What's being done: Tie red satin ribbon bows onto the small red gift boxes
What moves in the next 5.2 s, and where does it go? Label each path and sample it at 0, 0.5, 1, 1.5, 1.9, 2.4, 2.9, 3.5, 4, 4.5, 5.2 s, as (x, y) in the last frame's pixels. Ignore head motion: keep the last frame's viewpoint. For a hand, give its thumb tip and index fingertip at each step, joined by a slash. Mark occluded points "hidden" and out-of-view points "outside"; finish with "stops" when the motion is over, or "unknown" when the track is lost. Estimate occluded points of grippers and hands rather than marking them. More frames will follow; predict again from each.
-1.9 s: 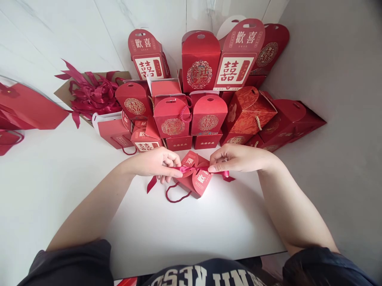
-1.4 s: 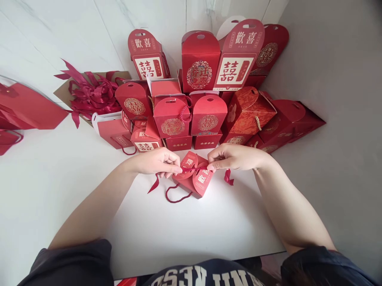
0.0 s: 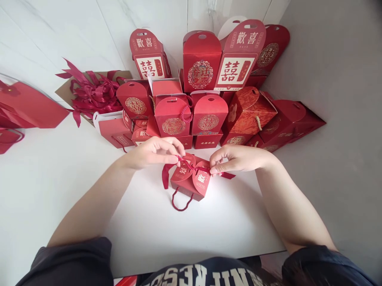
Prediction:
small red gift box with cord handle: (192, 178) (194, 165) (194, 175) (193, 175) (195, 175) (195, 176) stops
red satin ribbon: (194, 168) (197, 159) (192, 170) (192, 169) (192, 170) (196, 165) (193, 166) stops
left hand: (180, 160)/(178, 166) (184, 163)/(172, 170) (179, 174)/(164, 177) (183, 174)/(174, 179) (177, 179)/(181, 178) (194, 166)/(194, 169) (195, 173)/(195, 169) (194, 170)/(193, 170) (196, 169)/(186, 164) stops
right hand: (213, 174)/(217, 178) (212, 165)/(221, 171) (209, 165)/(220, 171) (208, 168)/(218, 171) (207, 167)/(219, 169) (208, 169)/(217, 172) (200, 168)/(189, 168) (196, 168)/(198, 166) (200, 164)/(205, 166) (195, 171)/(195, 166) (199, 171)/(194, 177)

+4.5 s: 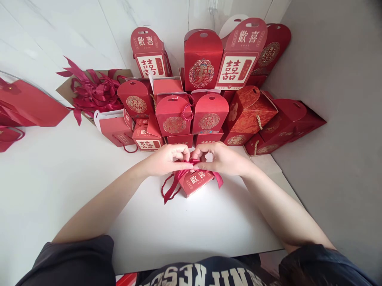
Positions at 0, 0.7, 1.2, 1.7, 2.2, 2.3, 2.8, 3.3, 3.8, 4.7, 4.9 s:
left hand: (194, 167)/(186, 164) (195, 167)/(187, 164) (191, 166)/(195, 166) (189, 163)/(190, 169) (189, 175)/(178, 171) (188, 180)/(175, 179) (189, 169)/(183, 175) (180, 173)/(173, 177) (182, 170)/(169, 172) (179, 185)/(198, 195) (175, 186)/(187, 199)
right hand: (196, 169)/(195, 164) (199, 169)/(194, 175) (201, 167)/(199, 169) (198, 162)/(195, 164) (197, 169)/(195, 170) (197, 169)/(196, 170) (197, 169)/(199, 171) (204, 164)/(210, 167) (206, 161)/(214, 164) (205, 163)/(197, 160) (206, 168)/(193, 162)

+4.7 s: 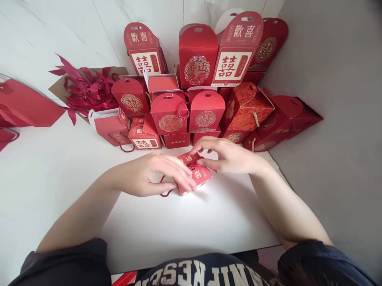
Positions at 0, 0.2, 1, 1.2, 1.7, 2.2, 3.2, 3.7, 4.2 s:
left hand: (175, 184)/(193, 194) (170, 185)/(182, 198) (173, 166)/(183, 168) (178, 168)/(181, 168) (177, 162)/(171, 168) (175, 167)/(177, 163) (186, 161)/(168, 170) stops
right hand: (201, 162)/(193, 159) (202, 167)/(189, 161) (202, 161)/(214, 167) (202, 162)/(216, 168) (204, 163)/(218, 168) (203, 168)/(215, 170) (198, 166)/(212, 176) (215, 182)/(225, 185) (199, 166)/(203, 167)

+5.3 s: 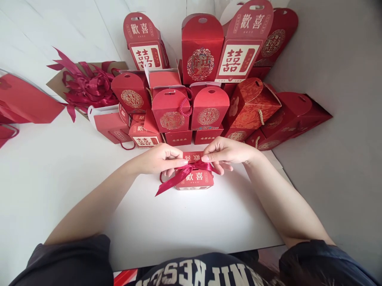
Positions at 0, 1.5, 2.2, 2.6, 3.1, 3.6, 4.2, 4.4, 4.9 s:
small red gift box with cord handle: (195, 172) (191, 172) (188, 170) (187, 170) (188, 176) (187, 177) (188, 183) stops
red satin ribbon: (192, 167) (190, 168) (188, 166) (188, 166) (188, 171) (189, 172) (188, 177) (186, 180) (185, 180)
left hand: (189, 163)/(174, 171) (187, 164)/(167, 168) (186, 175)/(164, 161) (187, 178)/(164, 163) (179, 170)/(164, 174) (178, 163)/(166, 172) (169, 191)/(168, 194) (170, 182)/(164, 190) (173, 174)/(161, 186)
right hand: (202, 161)/(210, 167) (203, 161)/(215, 166) (198, 160)/(206, 165) (200, 159)/(209, 164) (208, 138)/(208, 148) (214, 161)/(214, 173) (213, 171)/(214, 179) (213, 175)/(213, 185) (212, 177)/(217, 191)

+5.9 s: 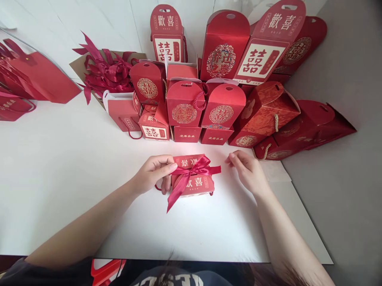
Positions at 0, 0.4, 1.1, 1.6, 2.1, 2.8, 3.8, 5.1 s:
small red gift box with cord handle: (192, 176) (192, 173) (186, 175) (191, 172) (180, 157) (183, 156) (186, 157) (185, 158)
red satin ribbon: (191, 172) (192, 170) (185, 169) (190, 170) (180, 158) (181, 157) (185, 155) (184, 156)
left hand: (177, 165)/(169, 175) (179, 167)/(172, 176) (165, 168)/(168, 149) unknown
right hand: (230, 158)/(228, 166) (182, 224)/(173, 211) (220, 189)/(215, 182) (220, 165)/(216, 160) (205, 172)/(206, 151) (195, 170)/(199, 136) (198, 176)/(201, 139) (198, 176)/(200, 139)

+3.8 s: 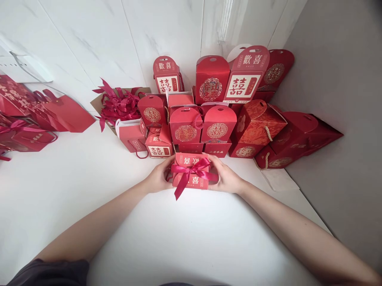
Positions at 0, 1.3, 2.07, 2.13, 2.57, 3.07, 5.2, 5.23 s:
small red gift box with cord handle: (191, 172) (191, 173) (195, 171) (195, 171) (182, 172) (196, 175) outside outside
red satin ribbon: (190, 170) (189, 171) (192, 153) (191, 154) (188, 151) (200, 161) outside outside
left hand: (183, 187)/(182, 155) (183, 185)/(183, 155) (184, 187)/(187, 160) (183, 187)/(187, 161) (166, 172)/(183, 165) (174, 167)/(182, 159) unknown
right hand: (204, 190)/(203, 153) (204, 190)/(203, 153) (208, 186)/(198, 160) (209, 188)/(198, 162) (218, 162)/(204, 175) (208, 195)/(197, 167) (204, 174)/(204, 180) (204, 174)/(204, 180)

